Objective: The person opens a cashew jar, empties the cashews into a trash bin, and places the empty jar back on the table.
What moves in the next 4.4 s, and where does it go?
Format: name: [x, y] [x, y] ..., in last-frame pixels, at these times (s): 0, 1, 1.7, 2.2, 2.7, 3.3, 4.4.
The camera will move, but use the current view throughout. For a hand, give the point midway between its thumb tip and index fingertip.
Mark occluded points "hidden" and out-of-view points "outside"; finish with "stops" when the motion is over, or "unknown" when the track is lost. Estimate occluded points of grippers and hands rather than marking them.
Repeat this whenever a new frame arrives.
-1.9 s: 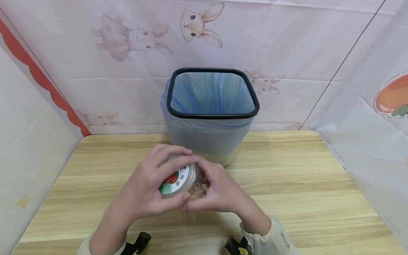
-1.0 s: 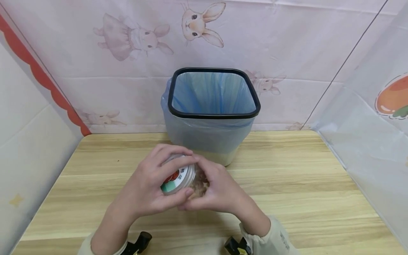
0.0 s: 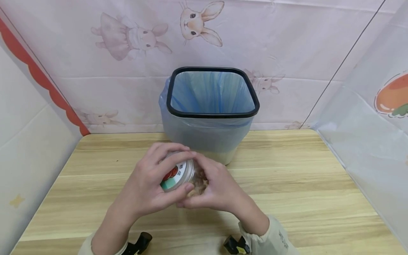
clear plastic jar: [196, 179] [191, 174] [187, 173] stops
round jar lid with label: [175, 172] [161, 167] [143, 158] [144, 156] [149, 154] [145, 150] [141, 155]
left hand: [192, 169] [177, 157] [148, 146] [146, 149] [141, 166] [146, 146] [151, 150]
right hand: [177, 179] [179, 174] [181, 173] stops

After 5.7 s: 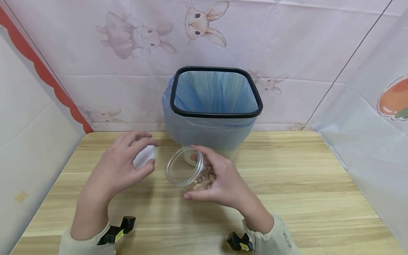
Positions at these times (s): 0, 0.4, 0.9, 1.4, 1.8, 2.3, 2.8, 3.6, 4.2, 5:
round jar lid with label: [143, 155] [143, 154] [142, 153] [142, 152] [142, 153] [143, 155] [143, 157] [146, 160] [148, 163] [147, 165]
left hand: [152, 154] [152, 153] [152, 153] [151, 153] [151, 154] [151, 156] [152, 158] [153, 161] [154, 163] [153, 165]

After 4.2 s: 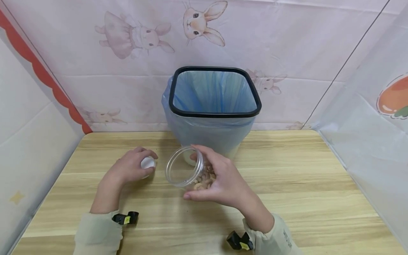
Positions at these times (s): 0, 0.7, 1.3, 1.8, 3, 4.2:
clear plastic jar: [191, 170] [191, 170] [192, 170] [193, 169] [207, 160] [248, 115]
round jar lid with label: [147, 164] [146, 166] [147, 168] [149, 172] stops
cashews: [205, 178] [205, 178] [205, 178] [207, 178] [218, 171] [256, 132]
left hand: [153, 164] [153, 166] [153, 167] [157, 151] [190, 117] [190, 116]

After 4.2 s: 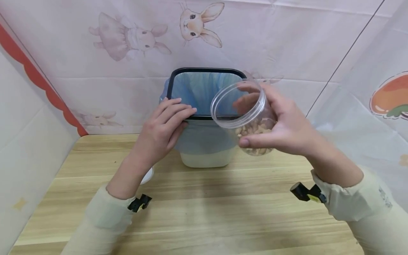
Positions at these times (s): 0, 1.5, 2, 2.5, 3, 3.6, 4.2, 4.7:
clear plastic jar: [246, 117] [254, 71] [251, 72] [248, 75] [242, 77] [238, 79] [237, 80] [235, 82]
cashews: [255, 135] [267, 84] [265, 82] [260, 82] [256, 83] [249, 84] [238, 89] [239, 89]
right hand: [235, 115] [244, 72] [241, 75] [238, 77] [234, 79] [231, 81] [228, 82] [227, 84]

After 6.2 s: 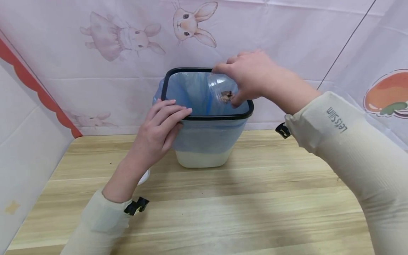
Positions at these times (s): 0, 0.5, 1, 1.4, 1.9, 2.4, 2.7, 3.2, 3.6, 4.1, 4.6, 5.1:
clear plastic jar: [224, 86] [222, 91] [220, 91] [219, 84] [220, 82] [221, 81] [226, 81] [238, 71] [247, 68] [257, 69] [269, 76] [280, 93]
right hand: [219, 89] [219, 91] [217, 92] [214, 85] [217, 84] [218, 83] [221, 82] [228, 75] [238, 71] [247, 67] [261, 73] [270, 90]

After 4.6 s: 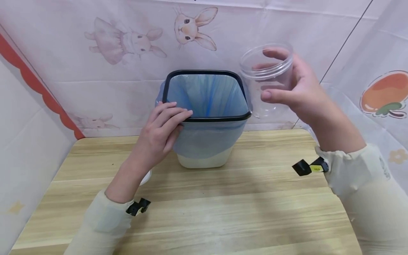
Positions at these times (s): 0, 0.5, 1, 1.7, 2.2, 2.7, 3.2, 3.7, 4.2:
clear plastic jar: [267, 79] [277, 96] [281, 120] [269, 144] [262, 153] [253, 157] [242, 164] [238, 169] hidden
right hand: [259, 76] [267, 93] [272, 114] [266, 137] [259, 146] [250, 151] [238, 156] [233, 160] unknown

